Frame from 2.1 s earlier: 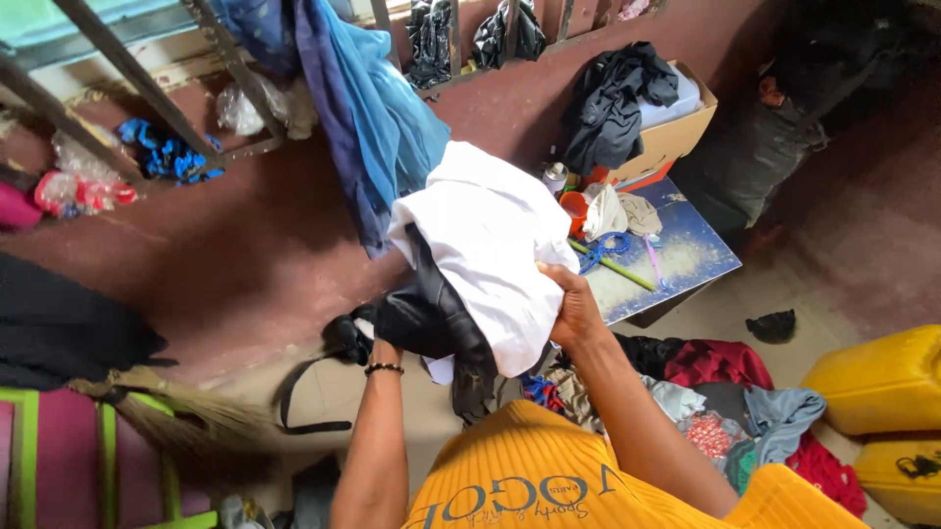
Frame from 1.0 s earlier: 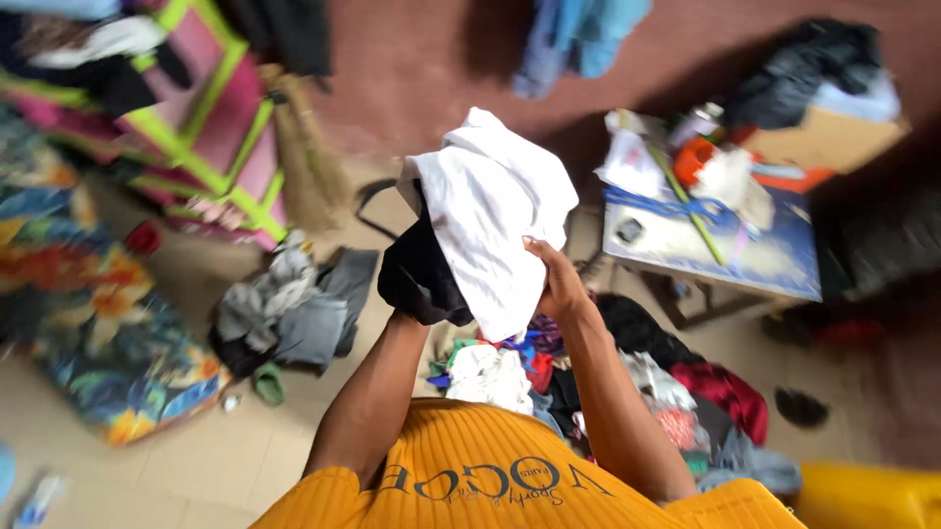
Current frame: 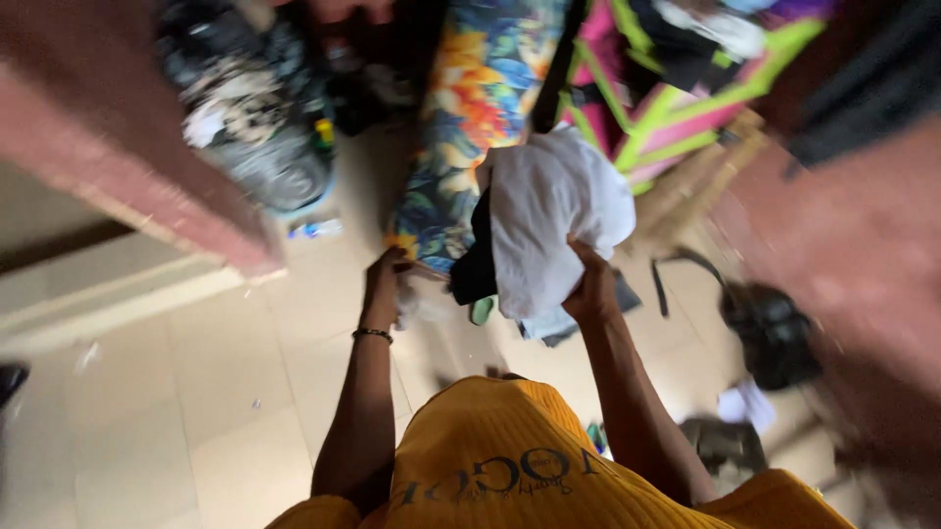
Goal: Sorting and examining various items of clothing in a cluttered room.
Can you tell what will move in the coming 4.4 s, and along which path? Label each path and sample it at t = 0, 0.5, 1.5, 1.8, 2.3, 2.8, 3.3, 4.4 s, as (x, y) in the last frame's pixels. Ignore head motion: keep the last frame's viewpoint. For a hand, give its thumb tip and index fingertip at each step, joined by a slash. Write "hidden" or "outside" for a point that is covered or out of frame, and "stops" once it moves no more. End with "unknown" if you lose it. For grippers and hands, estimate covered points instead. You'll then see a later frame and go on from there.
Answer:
bundle of white and black clothes: (544, 228) (295, 269) outside outside outside outside outside hidden
small crumpled off-white cloth: (422, 298) (313, 322) (33, 381) (60, 302) (25, 233) outside (207, 180) outside
left hand: (406, 244)/(420, 252) (232, 289)/(270, 257) outside/(30, 296) outside/(10, 217) (21, 159)/(36, 150) outside (81, 152)/(114, 149) (659, 360)/(676, 385)
right hand: (576, 245)/(558, 232) (358, 290)/(355, 271) (44, 266)/(65, 260) (47, 185)/(78, 191) (75, 132)/(106, 135) outside (231, 174)/(209, 150) outside

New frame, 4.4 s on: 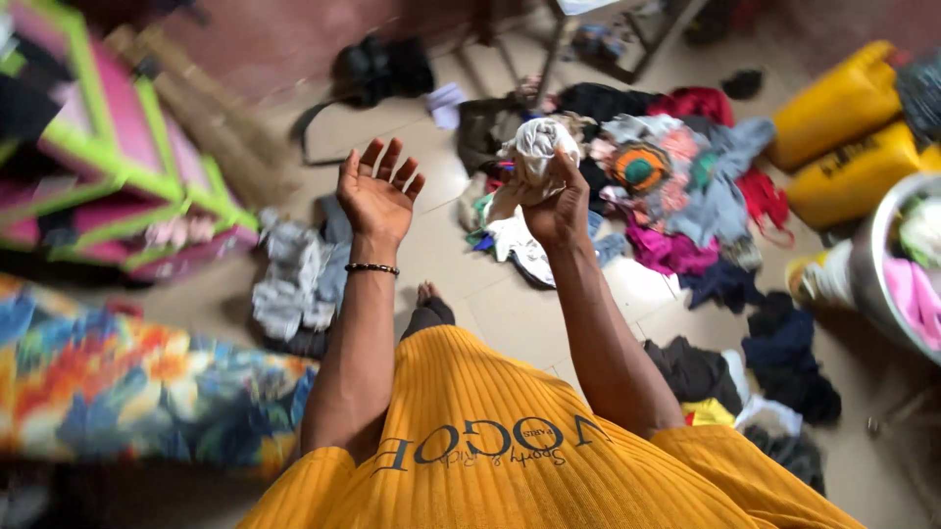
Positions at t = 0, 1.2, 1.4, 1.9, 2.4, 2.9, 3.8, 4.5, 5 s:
small crumpled off-white cloth: (538, 156) outside outside outside outside outside outside outside outside
left hand: (355, 151)/(380, 144) outside outside outside outside outside outside outside outside
right hand: (564, 149)/(541, 137) outside outside outside outside outside outside outside outside

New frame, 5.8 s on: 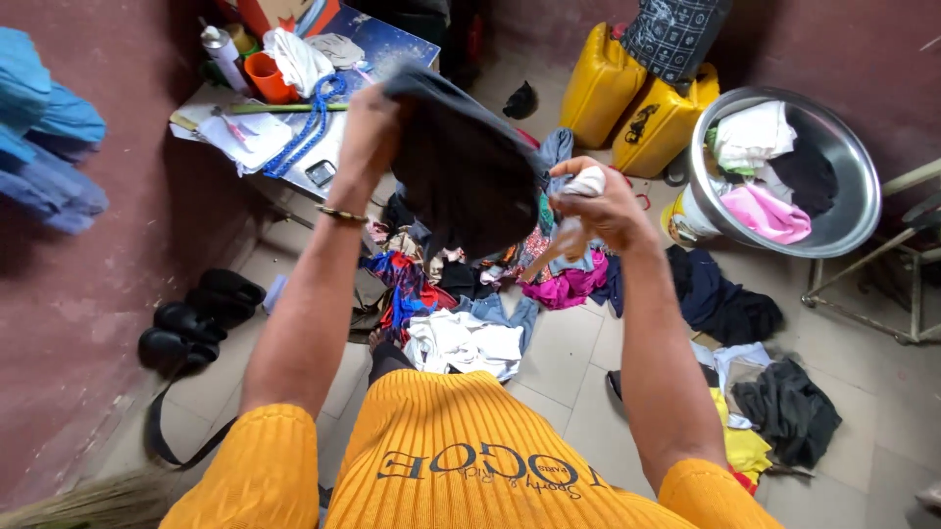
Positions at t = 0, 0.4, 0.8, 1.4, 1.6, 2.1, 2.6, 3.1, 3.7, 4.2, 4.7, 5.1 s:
small crumpled off-white cloth: (578, 198) (448, 231) (478, 167) (399, 174) (432, 206) (575, 181) (574, 244) (599, 218) (480, 228) (359, 168) (336, 147) (311, 100)
dark grey garment: (463, 165) (392, 192) (355, 209) (355, 176) (388, 192) (477, 231) (507, 223) (548, 197) (389, 119) (305, 58) (293, 88) (265, 17)
left hand: (384, 82)/(398, 87) (393, 101)/(403, 117) (234, 86)/(249, 81) (340, 127)/(378, 135) (369, 186)/(381, 147) (462, 229)/(472, 209) (504, 193)/(507, 196) (527, 258)/(545, 162) (362, 106)/(393, 108) (307, 75)/(324, 74) (276, 97)/(303, 119) (266, 34)/(267, 24)
right hand: (554, 207)/(554, 181) (430, 261)/(429, 216) (453, 138)/(466, 129) (372, 158)/(393, 120) (430, 178)/(430, 150) (565, 166)/(566, 158) (553, 237)/(570, 207) (592, 196)/(581, 164) (453, 209)/(463, 178) (375, 103)/(354, 114) (334, 108)/(325, 121) (307, 39)/(307, 41)

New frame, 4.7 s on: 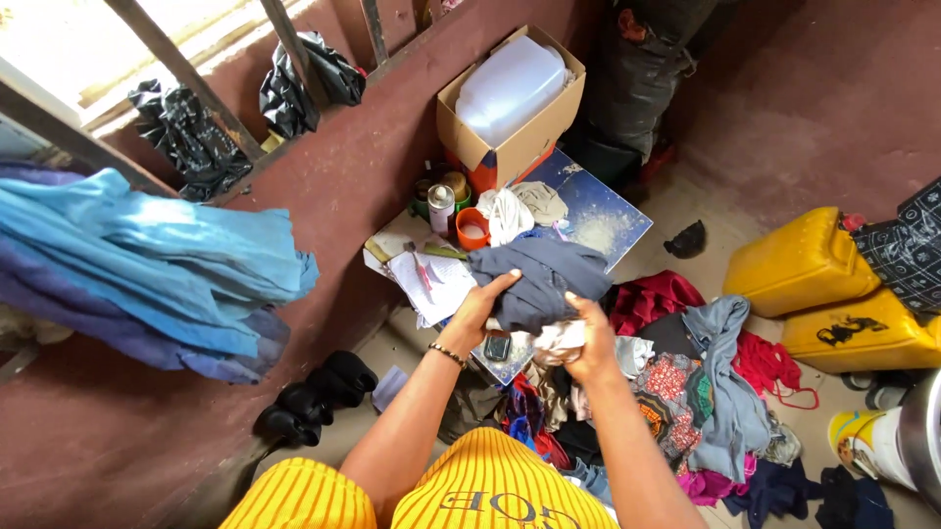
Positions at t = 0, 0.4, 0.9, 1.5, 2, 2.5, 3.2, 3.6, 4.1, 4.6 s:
small crumpled off-white cloth: (559, 341) (555, 296) (520, 172) (752, 338) outside outside outside outside outside outside
dark grey garment: (540, 279) (544, 205) (514, 47) (507, 52) hidden hidden hidden hidden hidden hidden
left hand: (509, 275)/(517, 287) (512, 199)/(510, 180) (474, 34)/(443, 18) (623, 182)/(630, 185) outside outside outside outside outside outside
right hand: (567, 296)/(547, 300) (571, 228)/(558, 218) (536, 112)/(517, 158) (826, 369)/(820, 334) outside outside outside outside outside outside

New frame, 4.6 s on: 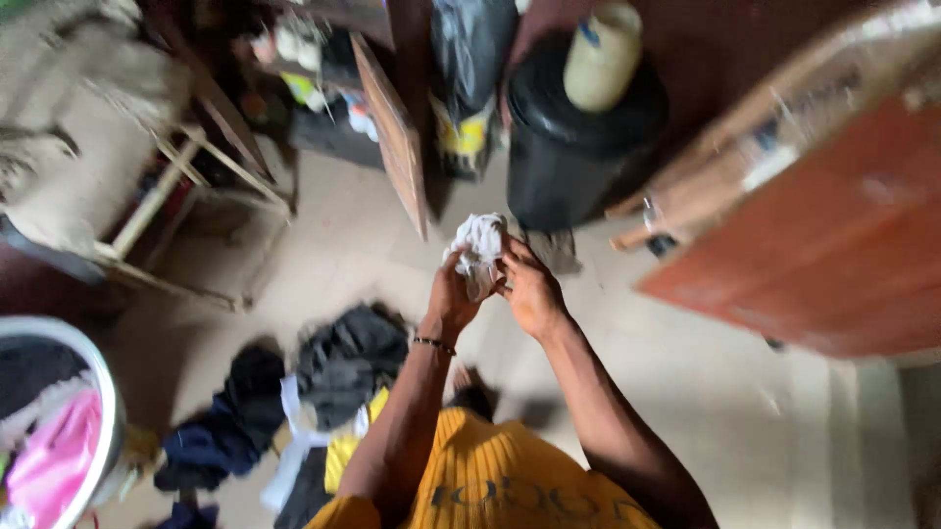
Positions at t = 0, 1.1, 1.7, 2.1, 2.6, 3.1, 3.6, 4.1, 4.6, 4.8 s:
small crumpled off-white cloth: (478, 250) (358, 191) (325, 185) (271, 118) (267, 98) (257, 95) (240, 50) (217, 57) (280, 156) (296, 202)
brown wooden cabinet door: (391, 132) (391, 132) (419, 145) (398, 120) (388, 88) (372, 109) (387, 96) stops
brown wooden cabinet door: (218, 103) (218, 103) (218, 103) (218, 103) (283, 74) (268, 50) (291, 60) stops
left hand: (465, 253)/(477, 237) (331, 176)/(347, 176) (306, 171)/(314, 165) (263, 98)/(271, 102) (273, 100)/(270, 88) (276, 90)/(279, 89) (224, 35)/(236, 27) (205, 58)/(194, 38) (226, 151)/(253, 149) (248, 196)/(266, 183)
right hand: (510, 253)/(500, 234) (376, 184)/(382, 195) (337, 182)/(356, 170) (323, 101)/(333, 87) (320, 12)/(318, 21) (319, 21)/(316, 35) (323, 6)/(316, 19) outside/(288, 10) (323, 61)/(306, 74) (325, 97)/(309, 109)

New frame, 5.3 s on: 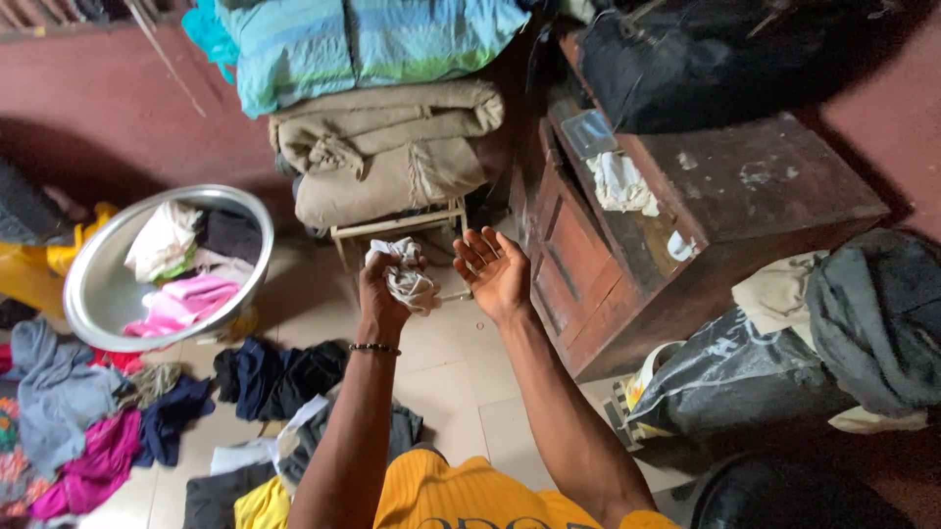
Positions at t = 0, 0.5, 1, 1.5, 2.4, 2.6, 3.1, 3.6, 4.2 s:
small crumpled off-white cloth: (404, 273) (470, 177) (523, 100) (602, 3) outside outside (586, 10) (594, 6) outside
left hand: (396, 260)/(408, 247) (450, 139)/(467, 146) (517, 71)/(527, 72) outside outside outside outside outside outside
right hand: (502, 235)/(486, 232) (560, 149)/(548, 145) (628, 59)/(619, 54) outside outside outside outside outside outside

